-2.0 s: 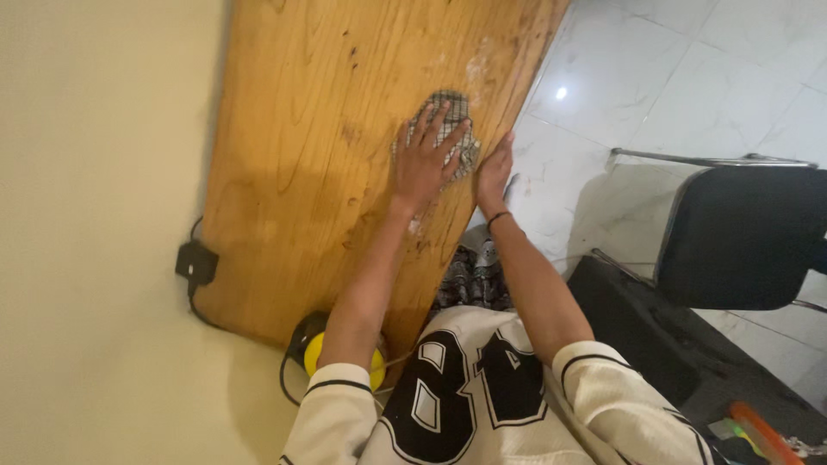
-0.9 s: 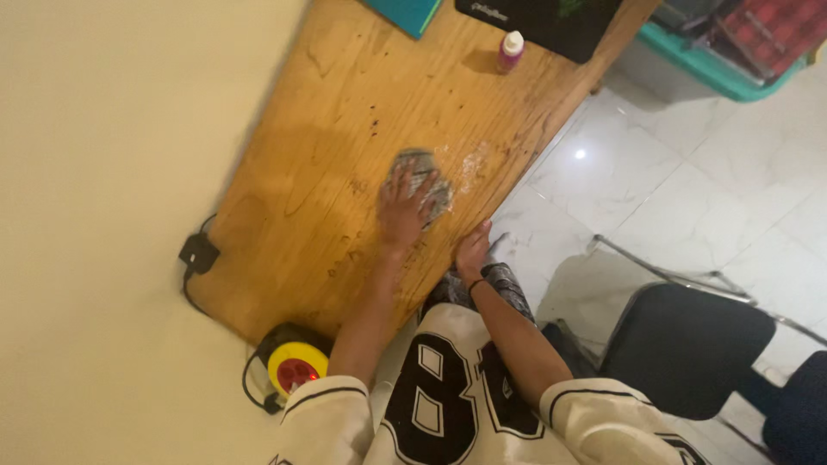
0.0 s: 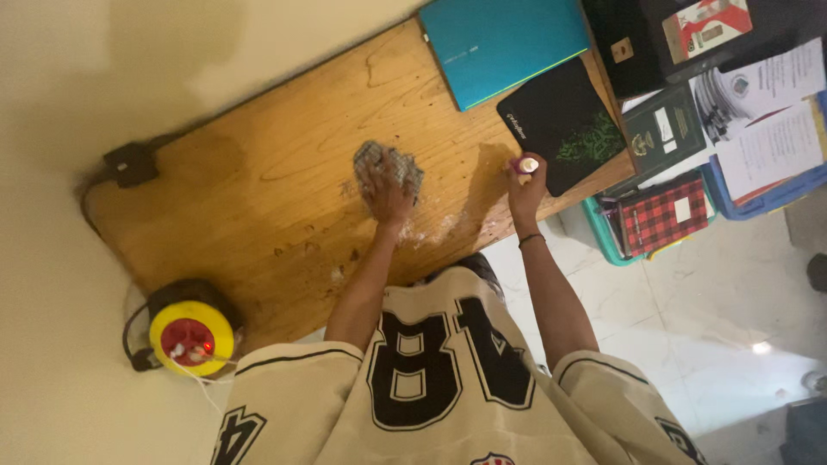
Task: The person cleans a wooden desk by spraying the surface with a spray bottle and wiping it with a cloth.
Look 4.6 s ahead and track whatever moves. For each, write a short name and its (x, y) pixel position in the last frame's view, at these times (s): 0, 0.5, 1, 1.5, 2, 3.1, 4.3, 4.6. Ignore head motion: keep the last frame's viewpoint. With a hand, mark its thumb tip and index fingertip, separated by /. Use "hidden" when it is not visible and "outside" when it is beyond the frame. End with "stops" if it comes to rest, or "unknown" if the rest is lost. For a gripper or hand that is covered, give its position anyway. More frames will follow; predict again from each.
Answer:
gray checkered cloth: (388, 176) (413, 168) (413, 168) (413, 168) (393, 154) (416, 174) (416, 186) (401, 187)
small purple and white spray bottle: (523, 167) (536, 148) (523, 156) (478, 170) (374, 195) (297, 163) (216, 148) (204, 138)
left hand: (409, 176)/(384, 152) (469, 168)/(442, 142) (526, 165)/(503, 146) (481, 162)/(453, 140) (370, 179)/(363, 152) (314, 166)/(296, 140) (234, 151)/(192, 125) (242, 166)/(199, 149)
right hand: (508, 162)/(524, 153) (515, 158)/(521, 138) (513, 164)/(510, 145) (482, 180)/(478, 151) (410, 177)/(411, 155) (390, 187)/(396, 168) (394, 197)/(400, 179) (378, 198)/(395, 176)

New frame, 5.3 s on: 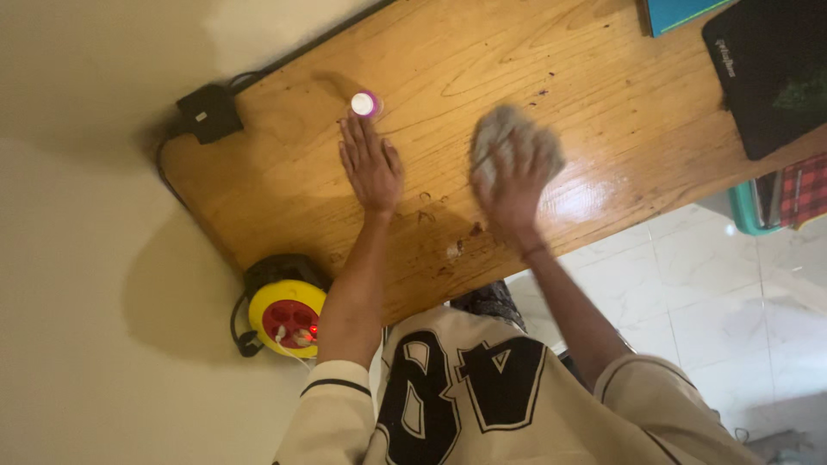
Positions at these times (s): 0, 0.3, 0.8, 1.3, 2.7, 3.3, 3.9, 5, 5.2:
gray checkered cloth: (514, 150) (486, 114) (470, 198) (533, 202) (532, 105) (473, 121) (496, 143) (504, 62) (543, 9)
left hand: (385, 141)/(361, 114) (384, 140)/(359, 112) (385, 141)/(362, 113) (401, 167)/(406, 144) (405, 124)/(404, 90) (403, 122)/(402, 88) (405, 117)/(405, 81) (429, 63)/(427, 19) (425, 69)/(425, 25)
right hand: (477, 172)/(493, 136) (448, 128)/(462, 97) (435, 209)/(451, 181) (501, 211)/(519, 189) (494, 124)/(504, 99) (439, 139)/(439, 113) (456, 162)/(460, 132) (463, 89)/(465, 60) (492, 45)/(503, 12)

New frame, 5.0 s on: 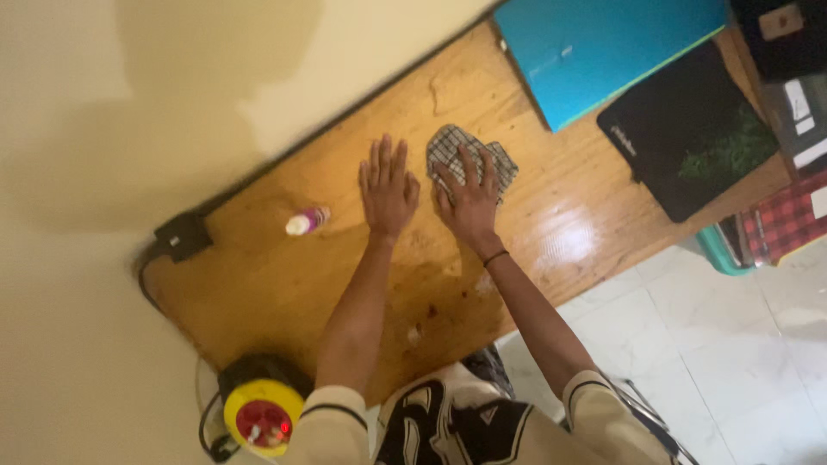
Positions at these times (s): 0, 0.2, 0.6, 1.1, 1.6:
gray checkered cloth: (470, 163) (493, 119) (481, 204) (512, 136) (498, 266)
right hand: (441, 187)/(438, 164) (458, 149)/(461, 123) (448, 216)/(452, 196) (477, 158)/(483, 131) (465, 287)/(468, 263)

